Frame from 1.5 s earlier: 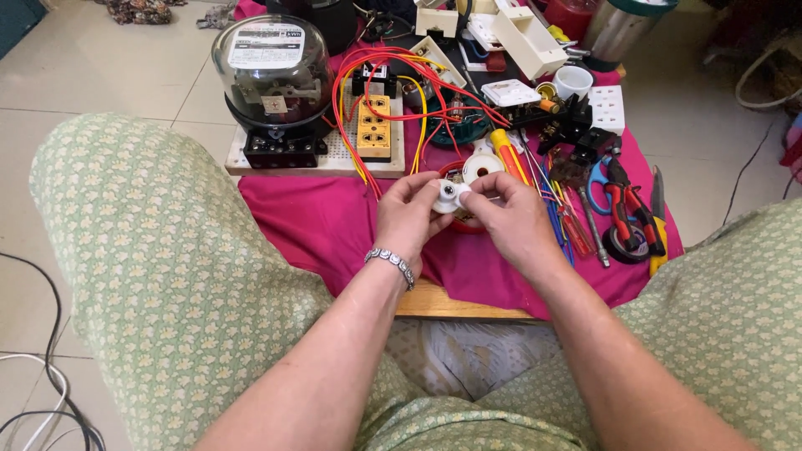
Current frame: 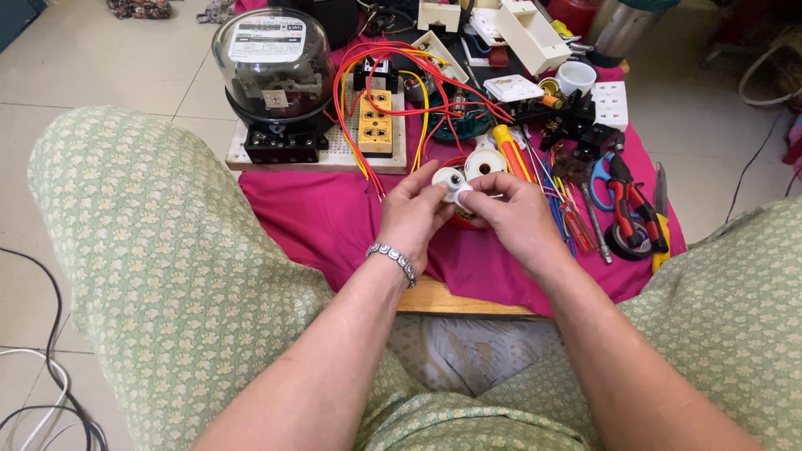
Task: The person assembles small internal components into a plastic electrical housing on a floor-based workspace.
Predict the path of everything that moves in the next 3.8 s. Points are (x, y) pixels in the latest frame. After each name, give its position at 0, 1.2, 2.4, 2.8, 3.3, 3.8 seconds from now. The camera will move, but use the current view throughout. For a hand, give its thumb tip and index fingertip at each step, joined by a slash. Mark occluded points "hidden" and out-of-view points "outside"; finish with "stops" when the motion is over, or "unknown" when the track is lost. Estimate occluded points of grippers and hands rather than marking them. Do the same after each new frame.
white plastic gear with metal hub: (449, 183) (467, 204) (456, 183) (472, 210) (458, 190) (449, 189)
left hand: (445, 185)/(437, 163) (463, 188)/(460, 184) (453, 181)/(447, 166) (467, 192)/(465, 190) (453, 181)/(449, 176) (451, 182)/(448, 177)
right hand: (462, 200)/(466, 192) (471, 184)/(473, 169) (476, 187)/(477, 185) (477, 189)/(478, 182) (476, 193)/(474, 184) (455, 198)/(458, 190)

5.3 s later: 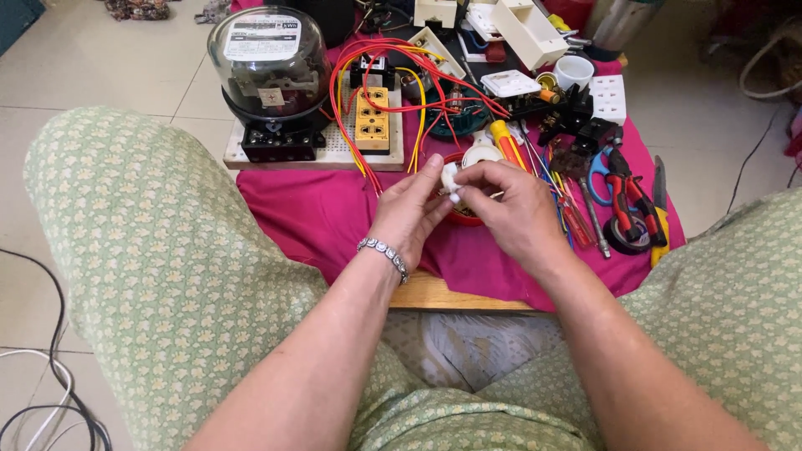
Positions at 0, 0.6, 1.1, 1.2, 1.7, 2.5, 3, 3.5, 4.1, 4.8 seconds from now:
white plastic gear with metal hub: (450, 177) (459, 186) (469, 191) (469, 194) (463, 195) (450, 191) (433, 180) (446, 181) (454, 194) (450, 202)
small white cotton wad: (455, 194) (467, 184) (473, 176) (471, 175) (468, 174) (458, 190) (431, 201) (463, 183) (472, 189) (464, 194)
left hand: (438, 157)/(442, 169) (452, 157)/(454, 174) (468, 176)/(461, 182) (468, 178)/(460, 184) (464, 178)/(455, 188) (443, 165)/(447, 190) (417, 159)/(438, 190) (428, 150)/(447, 180) (450, 163)/(454, 190) (458, 178)/(447, 202)
right hand: (464, 194)/(457, 184) (470, 188)/(470, 177) (480, 174)/(475, 162) (480, 177)/(478, 164) (468, 183)/(467, 169) (460, 195)/(453, 182) (445, 202)/(435, 192) (464, 186)/(465, 164) (464, 198)/(462, 181) (468, 193)/(465, 183)

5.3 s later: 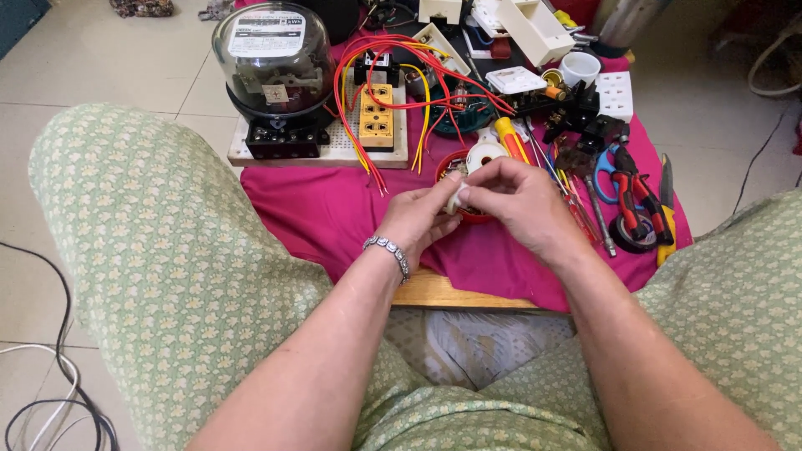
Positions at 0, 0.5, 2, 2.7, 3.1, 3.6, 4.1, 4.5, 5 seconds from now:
white plastic gear with metal hub: (454, 198) (465, 199) (471, 185) (455, 178) (451, 172) (466, 180) (449, 171) (442, 172) (445, 186)
left hand: (461, 173)/(452, 195) (467, 178)/(459, 192) (487, 191)/(468, 165) (460, 182)/(446, 169) (458, 176)/(444, 159) (475, 197)/(457, 175) (446, 173)/(440, 164) (449, 172)/(437, 160) (454, 194)/(443, 182)
right hand: (458, 197)/(462, 181) (473, 182)/(476, 177) (479, 183)/(477, 180) (473, 176)/(477, 171) (473, 183)/(471, 183) (474, 169)/(478, 170) (468, 176)/(466, 181) (453, 188)/(460, 177) (452, 178)/(451, 175)

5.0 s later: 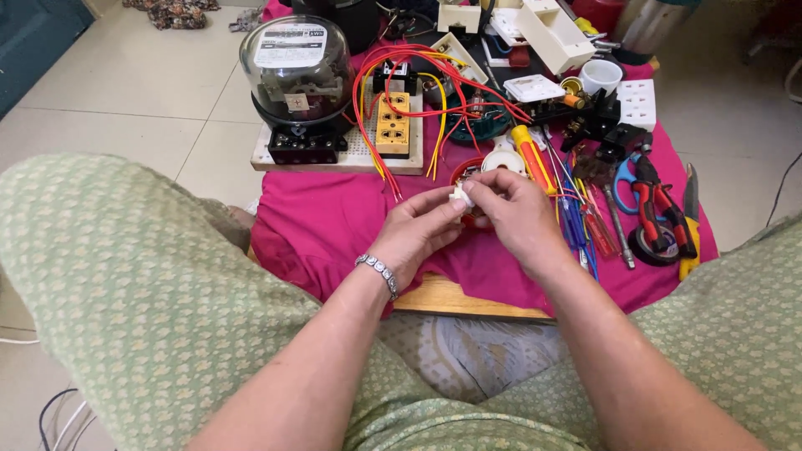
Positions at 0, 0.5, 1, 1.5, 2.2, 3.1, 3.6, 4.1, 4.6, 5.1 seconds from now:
white plastic gear with metal hub: (457, 195) (443, 199) (349, 180) (346, 188) stops
small white cotton wad: (465, 194) (468, 196) (490, 180) (508, 171) (549, 181) (531, 204) (533, 199) (525, 207) stops
left hand: (467, 204)/(456, 191) (438, 193)/(439, 183) (340, 182)/(335, 174) (320, 196)/(313, 188) (258, 195)/(255, 186) (397, 193)/(403, 180) (422, 202)/(430, 193) (427, 205)/(433, 197) (430, 204)/(439, 194) (441, 204)/(449, 194)
right hand: (464, 188)/(464, 185) (477, 190)/(478, 193) (502, 174)/(503, 175) (520, 165)/(520, 168) (533, 180)/(534, 172) (526, 191)/(533, 190) (517, 199)/(524, 193) (505, 214)/(515, 209) stops

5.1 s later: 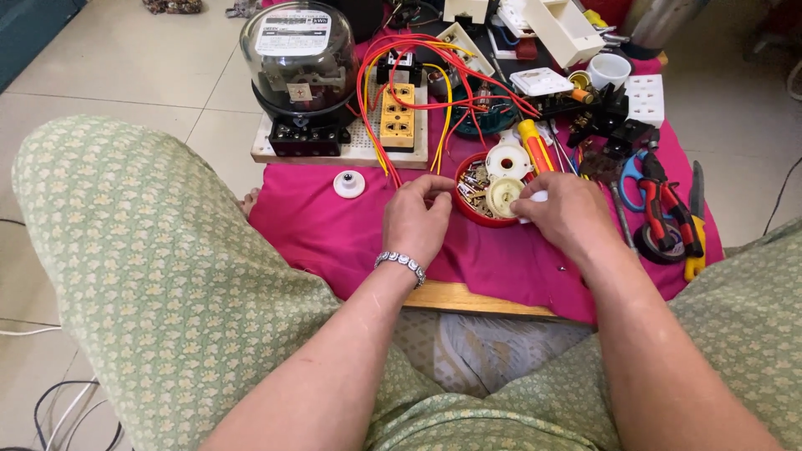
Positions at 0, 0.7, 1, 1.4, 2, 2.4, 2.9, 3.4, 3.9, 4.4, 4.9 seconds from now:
small white cotton wad: (535, 200) (541, 189) (515, 200) (473, 217) (466, 196) (468, 191) (479, 188) (465, 188) (462, 195) (463, 193) (463, 200)
cream plastic gear: (505, 197) (503, 192) (492, 189) (458, 186) (459, 196) (461, 186) (477, 180) (460, 182) (458, 190) (462, 201) (457, 207)
left hand: (446, 200)/(454, 190) (458, 203)/(466, 191) (482, 194)/(472, 181) (448, 184)/(455, 184) (457, 193)/(459, 189) (460, 194)/(458, 185) (470, 196)/(470, 179) (454, 187)/(455, 185) (452, 188)/(456, 186) (462, 200)/(461, 192) (453, 198)/(452, 196)
right hand: (518, 209)/(524, 201) (522, 197)/(528, 195) (502, 186)/(504, 189) (474, 206)/(467, 189) (469, 200)/(463, 183) (473, 201)/(469, 183) (483, 185)/(489, 186) (460, 201)/(467, 186) (461, 201)/(465, 196) (472, 198)/(475, 191) (463, 214)/(465, 203)

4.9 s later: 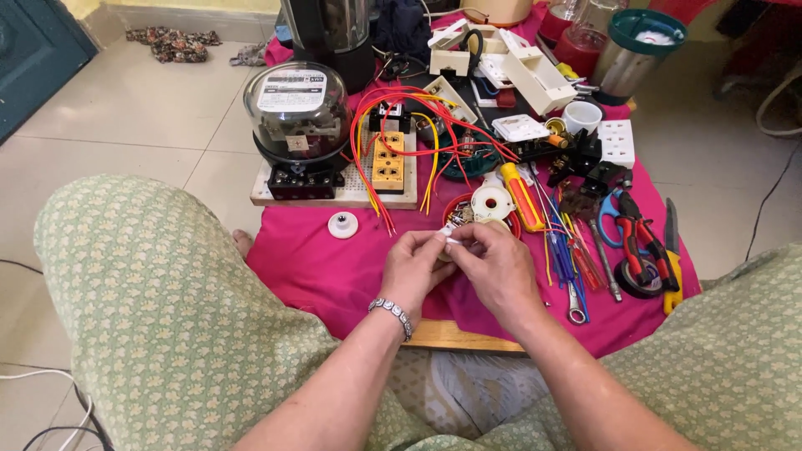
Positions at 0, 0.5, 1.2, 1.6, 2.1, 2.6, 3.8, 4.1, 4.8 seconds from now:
small white cotton wad: (450, 237) (458, 231) (462, 225) (466, 221) (458, 226) (468, 234) hidden hidden hidden
cream plastic gear: (445, 243) (454, 240) (457, 236) (460, 233) (454, 229) (463, 237) stops
left hand: (440, 235)/(440, 233) (453, 235)/(454, 222) (456, 233)/(452, 215) (467, 239)/(460, 218) (465, 240)/(453, 215) (475, 258)/(462, 221) (467, 246)/(450, 211) (459, 228)/(454, 219) (459, 226)/(454, 214)
right hand: (450, 250)/(452, 240) (458, 243)/(464, 235) (458, 234)/(462, 231) (469, 231)/(471, 221) (466, 238)/(459, 227) (469, 236)/(468, 236) (464, 243)/(462, 241) (462, 231)/(460, 227) (464, 228)/(458, 226)

